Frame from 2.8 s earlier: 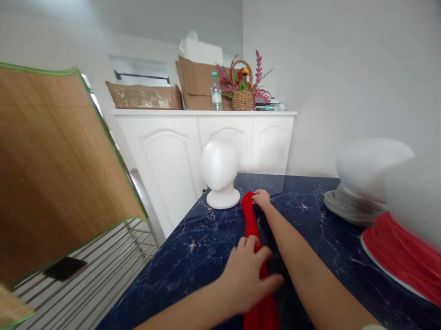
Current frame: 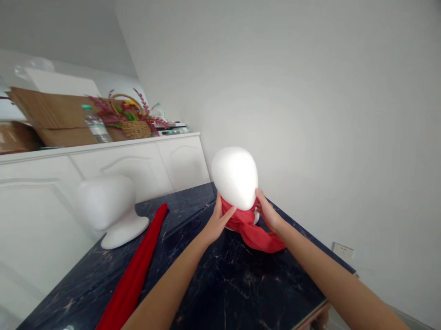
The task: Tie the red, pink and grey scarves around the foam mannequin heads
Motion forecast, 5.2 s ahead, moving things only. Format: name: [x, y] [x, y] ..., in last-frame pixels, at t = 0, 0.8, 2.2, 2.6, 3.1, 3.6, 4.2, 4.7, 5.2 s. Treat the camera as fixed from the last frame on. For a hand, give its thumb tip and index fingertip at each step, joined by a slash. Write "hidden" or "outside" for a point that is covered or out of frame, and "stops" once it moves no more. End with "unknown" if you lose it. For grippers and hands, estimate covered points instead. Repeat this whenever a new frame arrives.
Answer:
pink scarf: [247, 226] [211, 280] [181, 259] [162, 262] [158, 195] [163, 185] [132, 281] [152, 273] [133, 285]
white foam mannequin head: [236, 182] [188, 214] stops
left hand: [234, 207]/[220, 189] [174, 266]/[170, 246] [146, 272]/[154, 256] [140, 261]/[151, 247] [127, 233]/[133, 217] [66, 180]/[84, 183] [151, 205]/[150, 196] [165, 202]/[165, 200] [157, 239]/[167, 233]
right hand: [256, 190]/[248, 187] [212, 233]/[213, 237] [222, 223]/[223, 221] [229, 208]/[223, 206] [211, 164]/[203, 161] [185, 187]/[177, 183] unknown

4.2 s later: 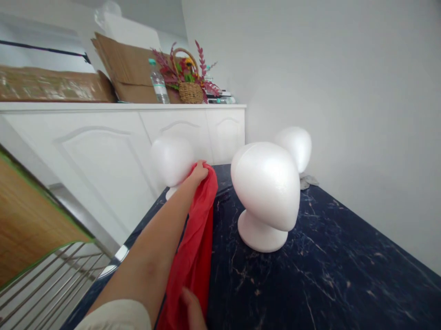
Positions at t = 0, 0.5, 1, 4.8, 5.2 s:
pink scarf: [193, 234] [205, 231] [206, 246] stops
grey scarf: [307, 182] [307, 182] [307, 182] [378, 252] [333, 297]
white foam mannequin head: [265, 192] [265, 192] [267, 191] [136, 201] [136, 201]
white foam mannequin head: [296, 148] [296, 148] [296, 148] [295, 213] [294, 211]
left hand: [210, 171]/[208, 162] [218, 171]/[217, 169] [226, 205]/[230, 202] [300, 271]/[266, 219] [297, 265]/[269, 222]

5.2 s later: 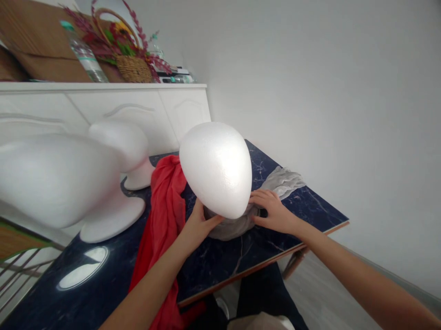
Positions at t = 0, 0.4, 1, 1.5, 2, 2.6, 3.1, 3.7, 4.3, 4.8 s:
grey scarf: [241, 223] [246, 220] [252, 220] [252, 208] [249, 211] [254, 196] [259, 195] [249, 192] [244, 197] [240, 201]
white foam mannequin head: [216, 171] [217, 170] [209, 173] [209, 173] [209, 173] [209, 173] [220, 166] [159, 152] hidden hidden
left hand: [226, 211]/[211, 188] [229, 210]/[216, 190] [224, 230]/[221, 223] [240, 228]/[241, 226] [226, 239]/[234, 235] [217, 251]/[215, 253] [224, 199]/[186, 169] [183, 198]/[129, 170] unknown
right hand: [252, 217]/[245, 204] [251, 231]/[252, 230] [250, 201]/[254, 202] [241, 192]/[242, 193] unknown

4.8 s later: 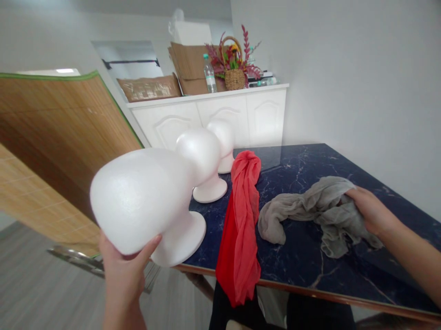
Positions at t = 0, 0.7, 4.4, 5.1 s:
grey scarf: [325, 211] [342, 245] [241, 203] [241, 203]
white foam mannequin head: hidden [149, 208] [163, 132] [330, 154]
right hand: [336, 193]/[332, 187] [335, 195]/[314, 183] [347, 237]/[321, 209] [324, 186]/[335, 164]

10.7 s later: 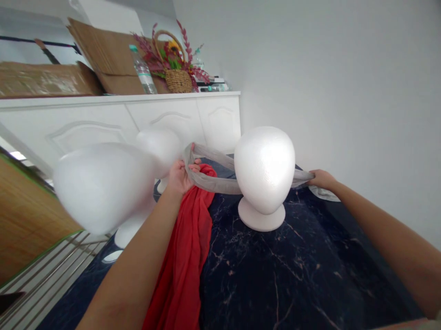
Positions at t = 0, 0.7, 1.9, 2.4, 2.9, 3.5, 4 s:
grey scarf: [220, 182] [231, 207] [268, 245] [267, 237] [261, 231] [247, 245] [238, 271]
left hand: [189, 160]/[196, 150] [209, 209]/[218, 203] [260, 232]/[262, 228] [251, 222]/[256, 220] [243, 225]/[243, 230] [235, 268]/[237, 271] outside
right hand: [306, 182]/[306, 181] [318, 197]/[328, 204] unknown

